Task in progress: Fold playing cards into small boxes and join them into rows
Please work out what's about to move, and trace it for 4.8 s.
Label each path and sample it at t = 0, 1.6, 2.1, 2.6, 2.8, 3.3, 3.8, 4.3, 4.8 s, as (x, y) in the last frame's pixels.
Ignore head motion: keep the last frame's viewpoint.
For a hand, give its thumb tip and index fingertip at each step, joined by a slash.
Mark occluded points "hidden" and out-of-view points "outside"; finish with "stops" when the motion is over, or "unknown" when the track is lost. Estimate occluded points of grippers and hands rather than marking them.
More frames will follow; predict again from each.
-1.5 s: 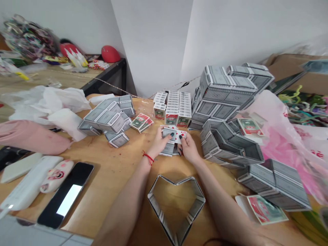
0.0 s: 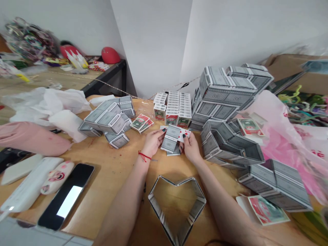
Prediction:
joined folded playing-card piece: (172, 137) (173, 138) (172, 140) (172, 141) (172, 141) (171, 141) (170, 139) (162, 136) (161, 135)
small folded grey card square: (173, 150) (173, 150) hidden hidden hidden hidden hidden (174, 147) (175, 144)
left hand: (165, 132)/(165, 131) (170, 137)/(169, 134) (169, 134)/(167, 133) (170, 135)/(168, 133) (170, 135)/(167, 131) (168, 135)/(167, 132) (170, 134)/(169, 131) (157, 129)/(158, 127) (155, 128)/(156, 126)

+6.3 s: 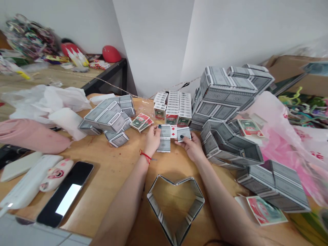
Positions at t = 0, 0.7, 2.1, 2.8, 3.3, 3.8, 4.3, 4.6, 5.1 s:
joined folded playing-card piece: (165, 137) (166, 138) (165, 143) (164, 145) (165, 146) (168, 146) (170, 147) (171, 146) (171, 131)
small folded grey card square: (183, 134) (185, 134) (183, 140) (180, 143) (181, 143) (182, 143) (181, 143) (181, 142) (177, 141)
left hand: (160, 128)/(161, 127) (161, 129)/(161, 128) (167, 136)/(166, 131) (168, 138)/(167, 135) (169, 137)/(169, 134) (172, 139)/(171, 134) (173, 139)/(171, 135) (173, 137)/(171, 134) (166, 132)/(160, 126)
right hand: (183, 137)/(186, 134) (184, 135)/(184, 133) (180, 140)/(180, 133) (177, 143)/(178, 137) (178, 142)/(180, 137) (180, 137)/(182, 137) (180, 137)/(183, 138) (181, 137)/(185, 133) (179, 139)/(179, 138)

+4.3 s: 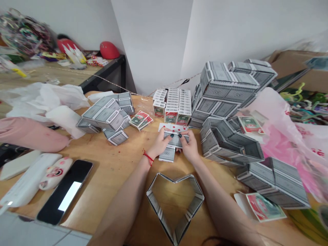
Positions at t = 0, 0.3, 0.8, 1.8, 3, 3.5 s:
joined folded playing-card piece: (170, 145) (170, 144) (170, 129) (171, 130) (166, 132) (163, 135)
small folded grey card square: (181, 141) (181, 140) (177, 139) (180, 135) (173, 122) (171, 129)
red diamond playing card: hidden hidden hidden (179, 129) (178, 134) (177, 138)
left hand: (172, 137)/(171, 133) (172, 135)/(171, 132) (165, 130)/(159, 124) (167, 133)/(166, 134) (162, 130)/(158, 122) (160, 129)/(156, 122)
right hand: (180, 135)/(182, 136) (181, 135)/(184, 130) (178, 137)/(179, 136) (179, 134)/(180, 137) (178, 139)/(180, 129) (176, 141)/(181, 131)

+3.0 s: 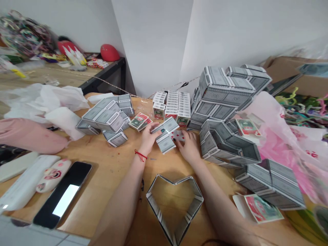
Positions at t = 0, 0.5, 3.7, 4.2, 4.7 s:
joined folded playing-card piece: (166, 134) (162, 137) (159, 140) stops
small folded grey card square: (172, 124) (171, 131) hidden hidden hidden
left hand: (162, 131)/(158, 124) (159, 131)/(156, 124) (163, 137)/(157, 130) stops

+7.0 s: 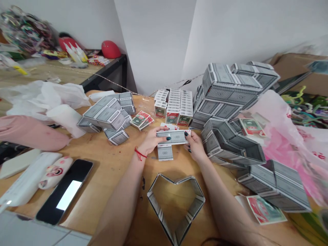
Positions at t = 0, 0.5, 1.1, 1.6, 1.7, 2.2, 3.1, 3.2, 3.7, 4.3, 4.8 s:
joined folded playing-card piece: (168, 142) (168, 144) (170, 135) (171, 141) (171, 141) (166, 132) stops
red diamond playing card: (187, 137) (186, 138) (190, 134) (183, 162) (181, 160) (182, 141) (182, 141) (182, 141) (184, 136) stops
left hand: (170, 140)/(169, 130) (170, 142)/(169, 135) (168, 137)/(167, 132) (160, 135)/(169, 127) (163, 135)/(169, 123) (163, 134)/(163, 129) (168, 139)/(169, 131) (168, 139)/(168, 132) (168, 135)/(169, 130) (170, 135)/(169, 129) (170, 137)/(170, 130)
right hand: (186, 134)/(185, 135) (186, 134)/(185, 137) (192, 132)/(177, 134) (177, 147)/(177, 141) (175, 148)/(178, 142) (179, 141)/(178, 139) (182, 135)/(181, 139) (182, 135)/(181, 139) (185, 133)/(185, 137) stops

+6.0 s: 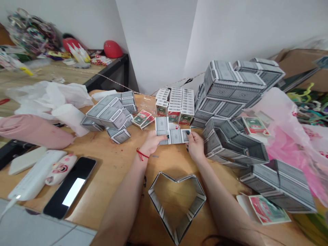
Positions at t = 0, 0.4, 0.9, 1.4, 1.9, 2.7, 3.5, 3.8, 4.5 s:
joined folded playing-card piece: (167, 133) (157, 131) (157, 130) (157, 130) (157, 131) (158, 132) (163, 133) stops
left hand: (171, 138)/(171, 131) (159, 136)/(159, 128) (159, 135)/(159, 128) (160, 136)/(160, 128) (159, 136)/(160, 128) (160, 137)/(161, 129) (165, 138)/(166, 130) stops
right hand: (187, 132)/(186, 137) (192, 131)/(190, 136) (188, 131)/(187, 134) (187, 132)/(186, 136) (186, 133)/(185, 137) (185, 134)/(185, 138) stops

